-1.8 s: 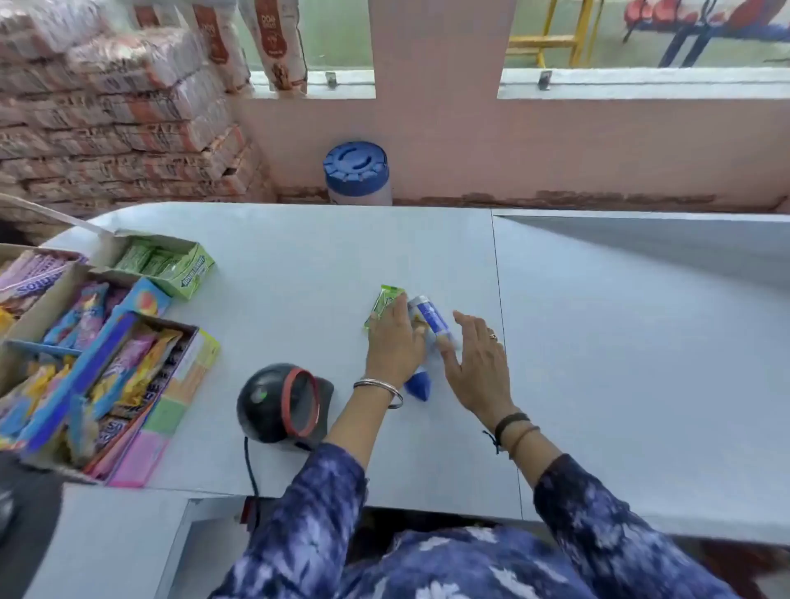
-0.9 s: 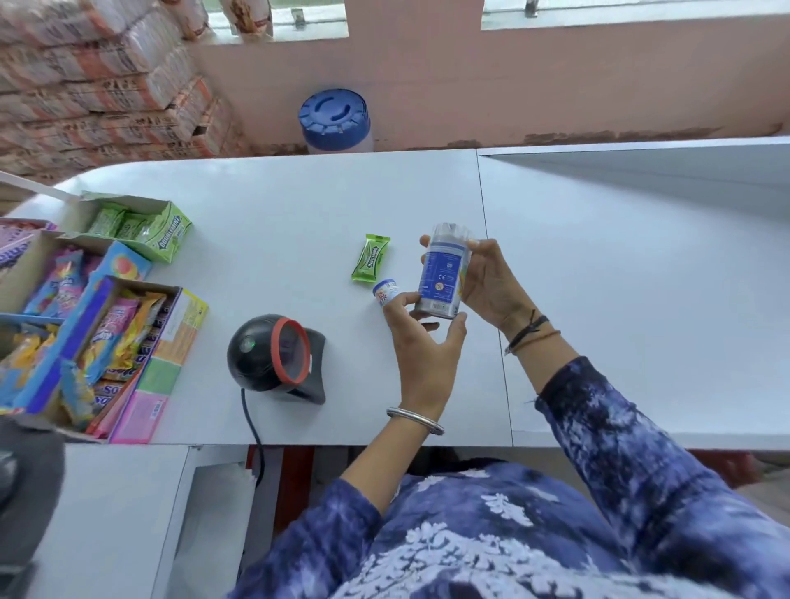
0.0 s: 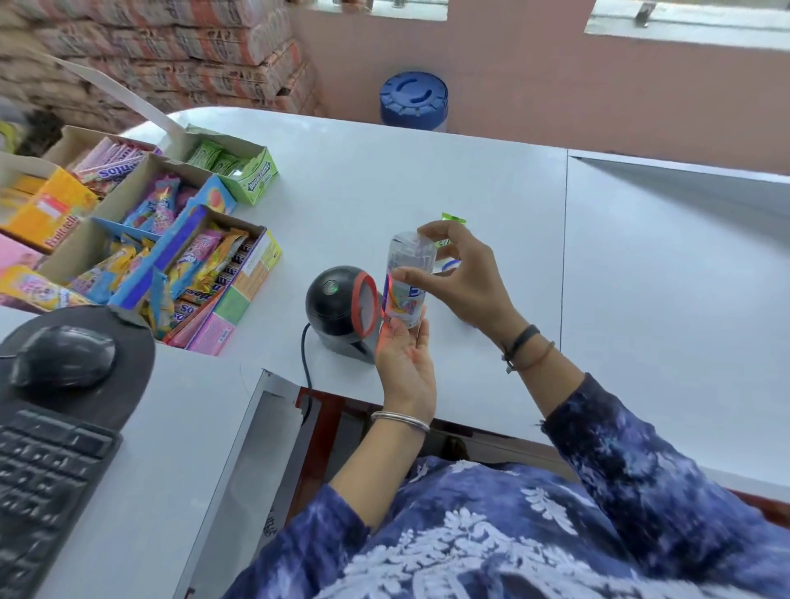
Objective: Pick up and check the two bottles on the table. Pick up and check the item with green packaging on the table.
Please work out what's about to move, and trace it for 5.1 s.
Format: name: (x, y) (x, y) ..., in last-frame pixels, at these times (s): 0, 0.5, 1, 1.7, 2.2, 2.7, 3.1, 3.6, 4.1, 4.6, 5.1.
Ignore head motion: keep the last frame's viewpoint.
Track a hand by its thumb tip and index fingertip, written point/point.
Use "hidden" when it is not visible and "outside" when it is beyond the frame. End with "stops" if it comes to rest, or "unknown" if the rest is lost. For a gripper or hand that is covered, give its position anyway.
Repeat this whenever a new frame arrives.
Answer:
clear bottle with blue label: (409, 279) (534, 215) stops
small white bottle with blue cap: (448, 266) (470, 299) (487, 283) (426, 282) (395, 283) (517, 268) (543, 249) stops
small green packet: (451, 224) (451, 224) (451, 224) (451, 224) (451, 224) (451, 224) (460, 235) (502, 297) (505, 300) (473, 306) (424, 297)
left hand: (399, 314)/(403, 295) (451, 285)/(475, 258) (502, 305)/(475, 286) (429, 309)/(416, 292) (402, 310)/(394, 288) (456, 270)/(439, 259) (446, 256)/(442, 251) (490, 302)/(483, 286) (510, 317)/(496, 309) (458, 308)/(471, 300) (420, 303)/(422, 291)
right hand: (397, 269)/(420, 232) (523, 214)/(553, 188) (501, 253)/(486, 271) (426, 260)/(431, 255) (379, 273)/(398, 253) (512, 261)/(530, 248) (522, 252)/(543, 246) (519, 283)/(508, 275) (514, 299)/(504, 298) (484, 312)/(485, 303) (434, 315)/(436, 307)

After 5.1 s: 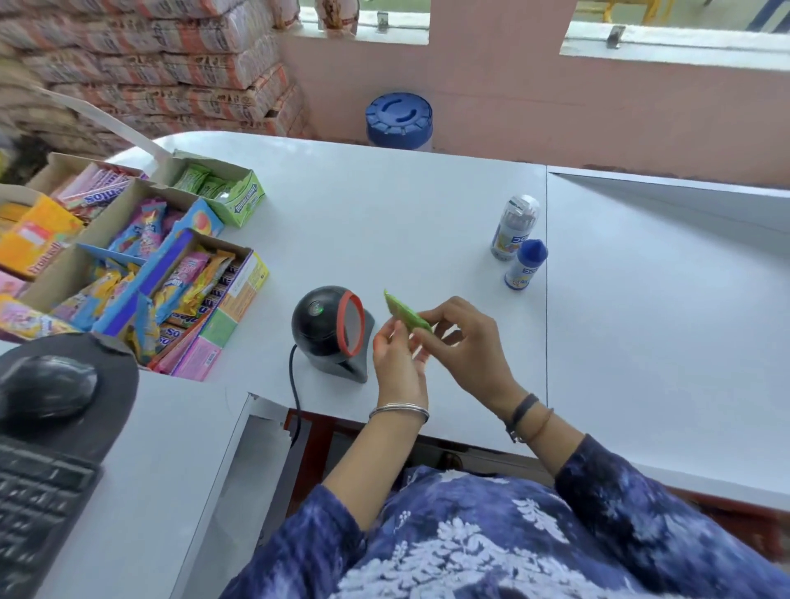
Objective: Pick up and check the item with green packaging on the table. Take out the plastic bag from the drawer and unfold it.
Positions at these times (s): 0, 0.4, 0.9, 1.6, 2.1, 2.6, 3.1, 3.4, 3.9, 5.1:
small green packet: (409, 315) (477, 271) (484, 277) stops
white plastic bag with red print: (241, 504) (241, 504) (241, 504) (263, 479) (267, 490) (395, 479) (460, 92) (473, 47) (448, 189) (466, 149)
left hand: (406, 321)/(408, 309) (465, 301)/(472, 277) (426, 395)/(432, 378) outside outside (389, 424)/(378, 440) outside (442, 20)/outside (443, 166)/(439, 184) (429, 166)/(413, 164)
right hand: (419, 333)/(420, 325) (493, 306)/(485, 297) (454, 375)/(448, 358) outside outside (420, 464)/(418, 445) (544, 10)/(570, 1) (521, 19)/outside (470, 155)/(480, 159) (527, 101)/(519, 105)

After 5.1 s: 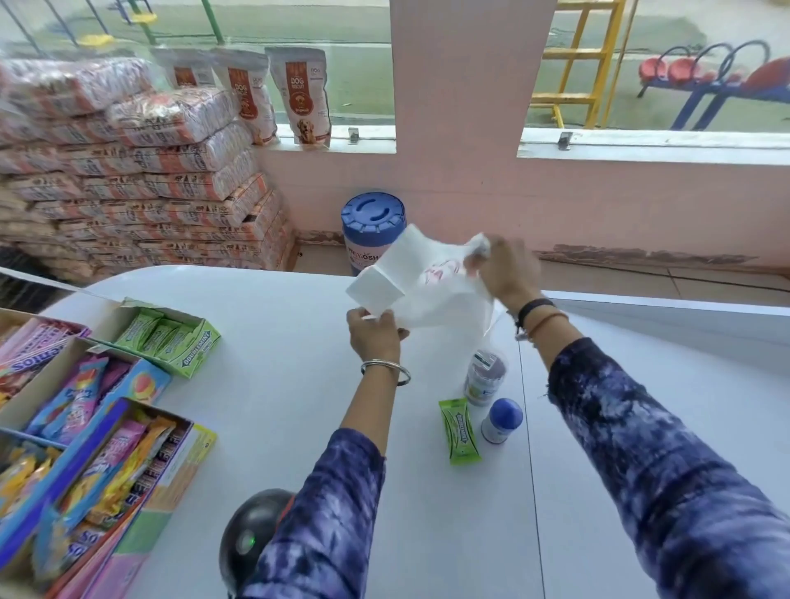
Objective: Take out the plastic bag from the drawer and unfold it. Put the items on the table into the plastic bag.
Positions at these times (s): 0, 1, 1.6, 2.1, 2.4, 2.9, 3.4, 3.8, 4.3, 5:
clear bottle with blue label: (483, 377) (483, 377) (490, 373) (465, 309) (462, 313) (462, 313) (462, 313) (462, 313) (462, 313) (459, 323)
small white bottle with blue cap: (500, 421) (500, 421) (500, 421) (500, 421) (500, 421) (498, 401) (422, 319) (422, 321) (422, 321) (425, 326)
small green packet: (459, 431) (459, 431) (459, 431) (459, 431) (459, 431) (459, 431) (459, 431) (452, 430) (429, 324) (432, 358)
white plastic bag with red print: (428, 287) (471, 278) (472, 299) (444, 304) (439, 309) (449, 313) (444, 303) (443, 312) (444, 312) (441, 318)
left hand: (389, 314)/(372, 310) (413, 306)/(423, 302) (432, 319)/(438, 308) (415, 309)/(418, 315) (409, 311)/(414, 307) (412, 323)/(420, 307) (398, 317)/(402, 311) (396, 316)/(403, 315) (395, 319)/(400, 318) (417, 318)/(422, 318)
right hand: (482, 254)/(475, 255) (491, 309)/(507, 286) (491, 380)/(494, 345) (462, 303)/(476, 288) (479, 317)/(485, 298) (494, 393)/(503, 377) (424, 310)/(431, 308) (445, 421)/(475, 409) (450, 341)/(446, 332) (489, 312)/(491, 328)

